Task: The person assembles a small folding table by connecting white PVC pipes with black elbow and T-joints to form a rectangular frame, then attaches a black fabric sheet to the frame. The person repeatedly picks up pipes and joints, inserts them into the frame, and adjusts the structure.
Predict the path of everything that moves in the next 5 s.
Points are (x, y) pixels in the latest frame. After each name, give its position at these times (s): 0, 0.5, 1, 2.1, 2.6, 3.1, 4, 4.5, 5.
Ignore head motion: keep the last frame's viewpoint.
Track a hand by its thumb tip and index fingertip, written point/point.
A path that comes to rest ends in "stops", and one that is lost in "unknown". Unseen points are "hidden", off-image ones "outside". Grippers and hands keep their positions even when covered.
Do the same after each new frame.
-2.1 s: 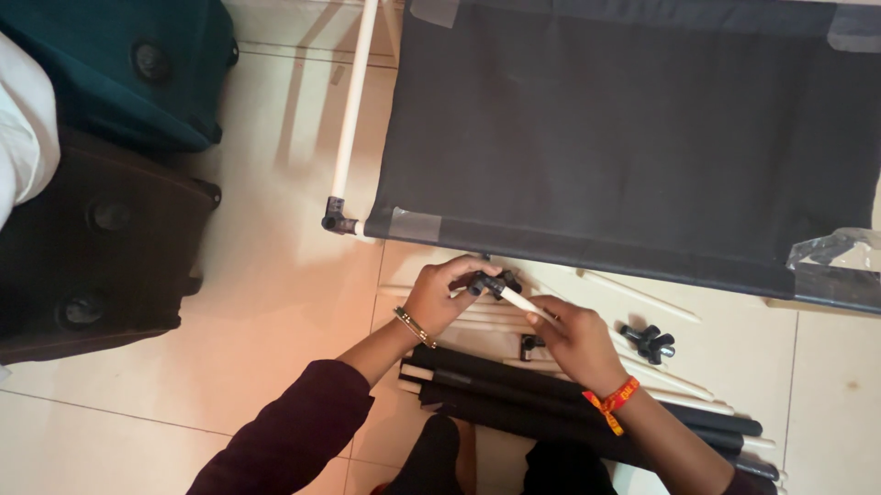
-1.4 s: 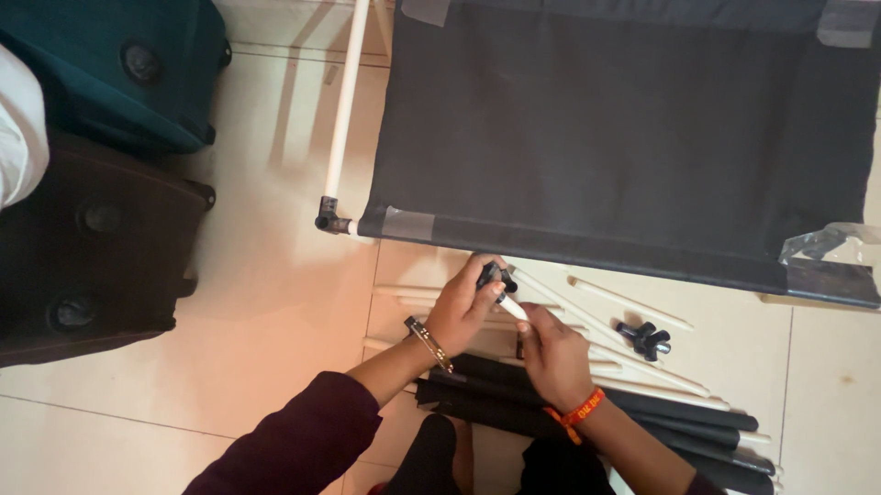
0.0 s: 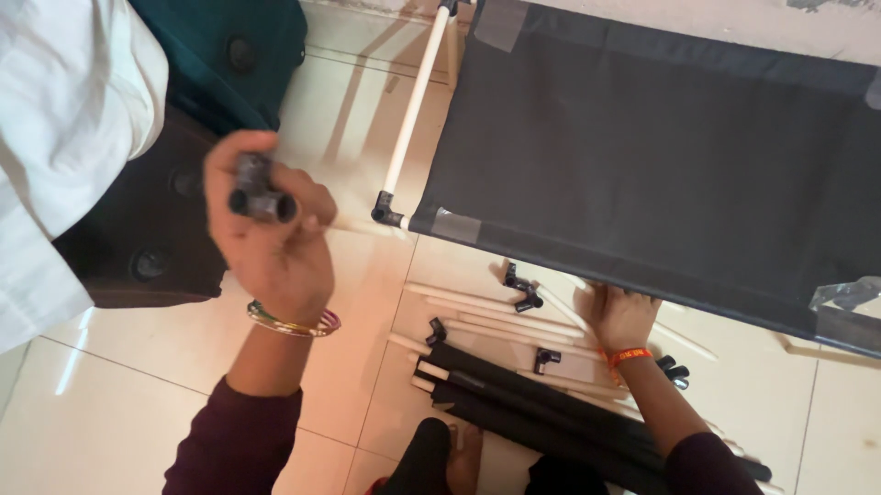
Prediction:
white pipe with black corner joint: (292, 214) (297, 178) (310, 165) (329, 181) (338, 178) (343, 179) (376, 219) (391, 224) (387, 232)
white pipe with black corner joint: hidden hidden hidden hidden hidden (568, 338) outside outside outside
left hand: (291, 206)/(265, 147) (288, 153)/(270, 92) (317, 128)/(301, 83) (353, 133)/(348, 118) (354, 130)/(359, 120) (378, 158)/(384, 150) (394, 199)/(398, 193) (399, 204)/(403, 195) (403, 202)/(406, 199)
right hand: (602, 285)/(605, 272) (601, 286)/(607, 279) (602, 286)/(608, 280) (593, 275)/(608, 272) (604, 279)/(611, 270) (561, 339)/(553, 319) outside outside outside

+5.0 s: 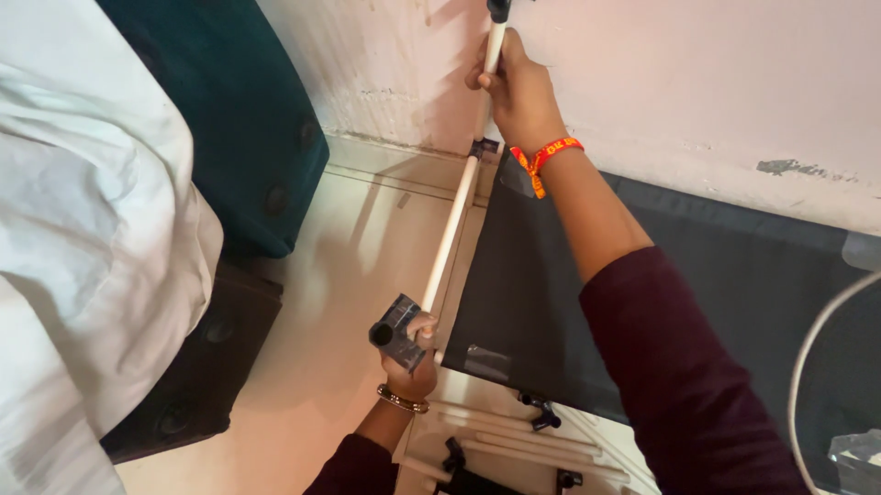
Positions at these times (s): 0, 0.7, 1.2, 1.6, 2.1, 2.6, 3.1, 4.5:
white pipe with black corner joint: (412, 351) (410, 352) (407, 356) (405, 355) (408, 352) (395, 346) (393, 344) (389, 328)
white pipe with black corner joint: (491, 63) (486, 74) (495, 81) (493, 77) (503, 80) (509, 140) (509, 140) hidden
left hand: (428, 324)/(430, 322) (425, 324)/(428, 320) (429, 327)/(433, 326) (428, 330)/(432, 328) (425, 331)/(429, 327) (417, 321)/(424, 320) (415, 326)/(414, 310) (428, 417)/(439, 407)
right hand: (487, 76)/(486, 57) (481, 85)/(481, 64) (486, 94)/(485, 76) (485, 94)/(481, 80) (485, 97)/(485, 78) (478, 273)/(487, 214) (534, 447)/(514, 426) (578, 462)/(573, 428)

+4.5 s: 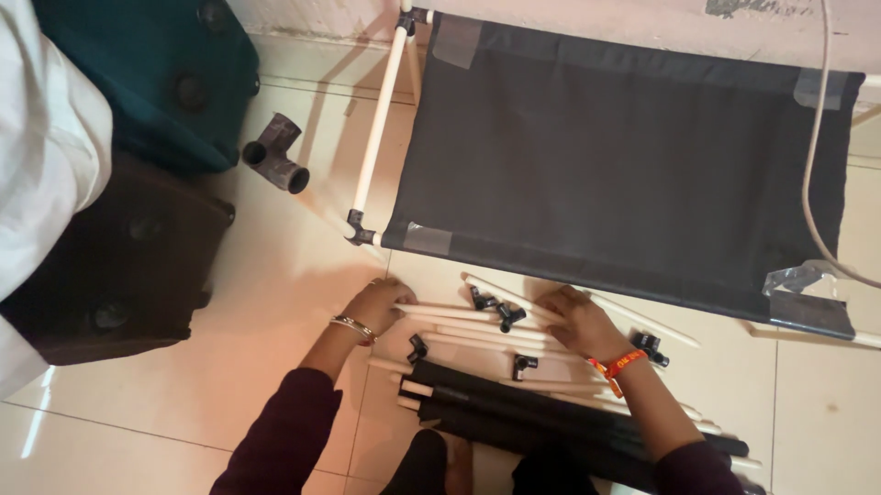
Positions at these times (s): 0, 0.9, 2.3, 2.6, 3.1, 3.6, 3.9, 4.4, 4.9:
white pipe: (482, 326) (482, 326) (482, 326) (482, 326) (482, 326) (483, 319) (478, 327) (468, 414) hidden
white pipe: (530, 307) (557, 324) (550, 314) (549, 313) (549, 314) (551, 312) (552, 315) hidden hidden
left hand: (401, 314)/(410, 303) (409, 310)/(418, 302) (409, 304)/(417, 300) (416, 303)/(421, 299) (427, 333)/(423, 318) (409, 317)/(418, 311) (405, 336)/(402, 329) (364, 396)/(368, 388) (382, 349)/(386, 322)
right hand: (548, 330)/(542, 301) (572, 299)/(573, 275) (564, 311)/(565, 288) (562, 311)/(564, 289) (562, 310)/(563, 288) (562, 311)/(561, 297) (562, 312)/(561, 293) (540, 358)/(513, 326) (549, 299)/(508, 213)

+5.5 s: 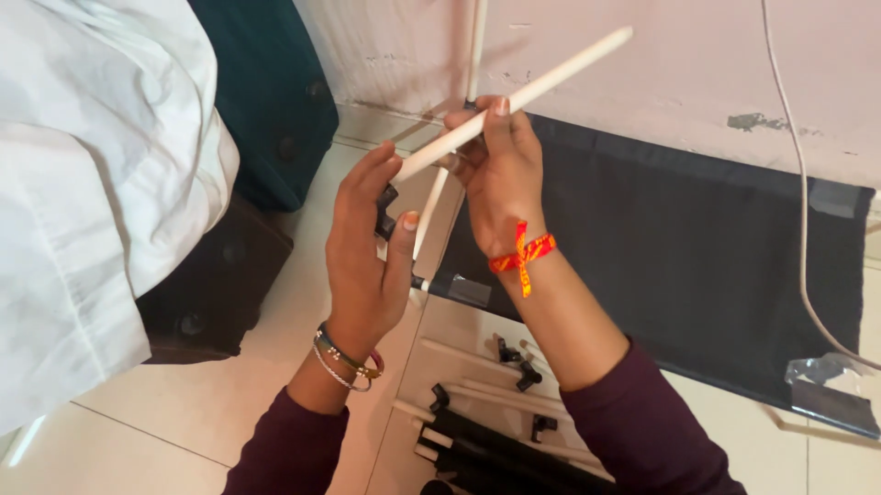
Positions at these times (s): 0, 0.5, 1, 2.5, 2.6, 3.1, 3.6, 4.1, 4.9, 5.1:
white pipe with black corner joint: (394, 245) (396, 265) (392, 273) hidden hidden hidden hidden hidden hidden hidden
white pipe: (512, 103) (477, 80) (457, 88) (433, 106) (435, 108) (439, 108) stops
left hand: (417, 210)/(397, 156) (418, 224)/(407, 181) (416, 235)/(401, 216) (418, 239)/(414, 234) (421, 239)/(415, 235) (420, 246)/(414, 243) (423, 252)/(415, 251) stops
right hand: (506, 101)/(481, 105) (468, 92)/(442, 111) (455, 98)/(443, 119) (491, 11)/outside (494, 20)/outside (503, 31)/outside (495, 22)/outside (478, 16)/outside (486, 6)/outside (488, 7)/outside

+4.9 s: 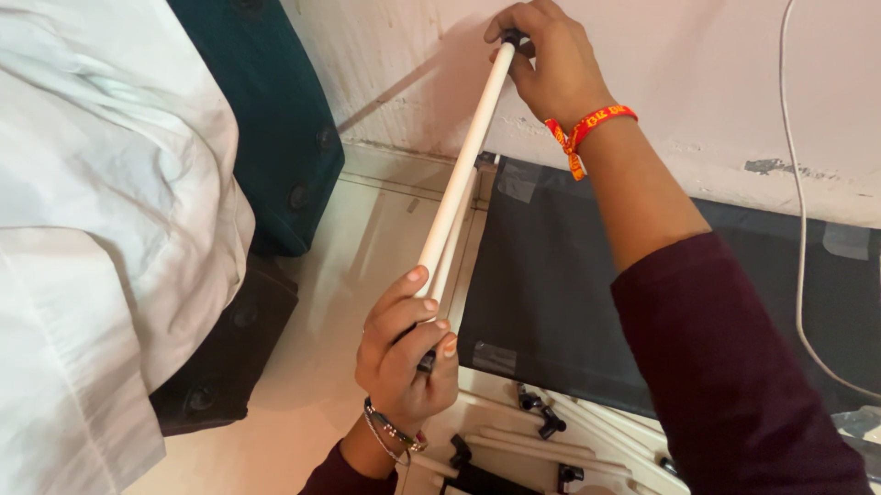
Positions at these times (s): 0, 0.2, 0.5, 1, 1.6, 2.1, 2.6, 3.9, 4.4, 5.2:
white pipe with black corner joint: hidden hidden hidden hidden hidden hidden hidden (382, 311) (366, 302) (372, 302)
white pipe with black corner joint: (500, 94) (499, 93) (496, 89) (498, 88) (504, 84) (504, 87) (495, 94) (508, 130) stops
white pipe: (464, 166) (464, 166) (464, 164) (464, 161) (466, 161) (466, 164) (460, 167) (454, 144) (444, 180) (444, 180)
left hand: (450, 326)/(442, 325) (451, 327)/(443, 327) (452, 328)/(442, 325) (452, 324)/(443, 322) (446, 314)/(445, 306) (452, 311)/(450, 304) (445, 309)/(445, 303) (414, 279)/(387, 271) (438, 308)/(369, 287) (523, 411)/(526, 383)
right hand: (503, 51)/(495, 34) (505, 52)/(495, 33) (508, 55)/(492, 33) (485, 47)/(495, 39) (522, 52)/(492, 36) (499, 38)/(489, 39) (491, 45)/(485, 50) (701, 444)/(666, 402) (691, 455)/(673, 404) (684, 465)/(667, 405)

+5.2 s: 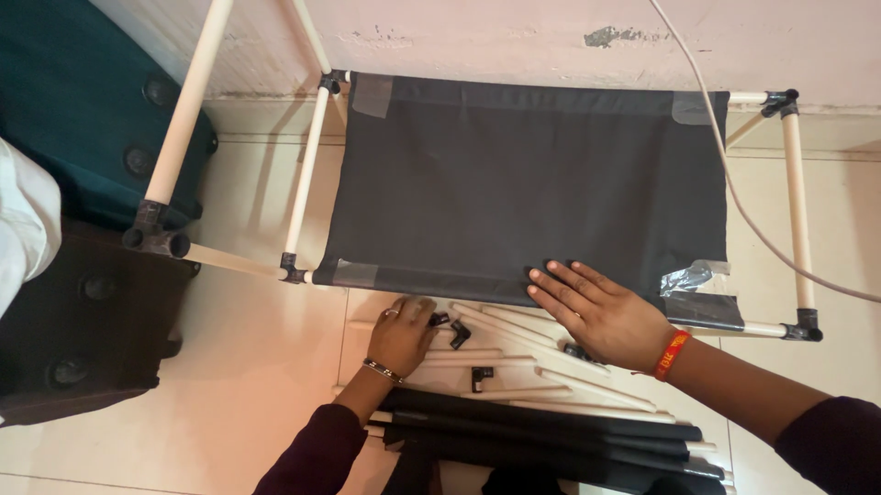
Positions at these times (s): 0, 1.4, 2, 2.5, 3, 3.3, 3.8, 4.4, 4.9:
black corner joint: (436, 318) (434, 334) (434, 330) (468, 329) (481, 336) (489, 348) (493, 350) (430, 288) (459, 305)
white pipe: (596, 389) (592, 388) (586, 373) (599, 376) (575, 374) (578, 369) (592, 349) (588, 345) (548, 354)
left hand: (435, 331)/(433, 304) (435, 342)/(428, 320) (447, 344)/(430, 321) (480, 356)/(468, 313) (500, 350)/(501, 332) (500, 359)/(514, 338) (499, 380)/(519, 318) (432, 284)/(447, 289) (447, 312)/(470, 294)
right hand: (560, 335)/(534, 285) (601, 401)/(597, 381) (583, 374)/(581, 364) (595, 380)/(585, 367) (563, 379)/(550, 351) (569, 376)/(556, 348) (574, 357)/(570, 336) (566, 347)/(565, 336) (540, 363)/(532, 338)

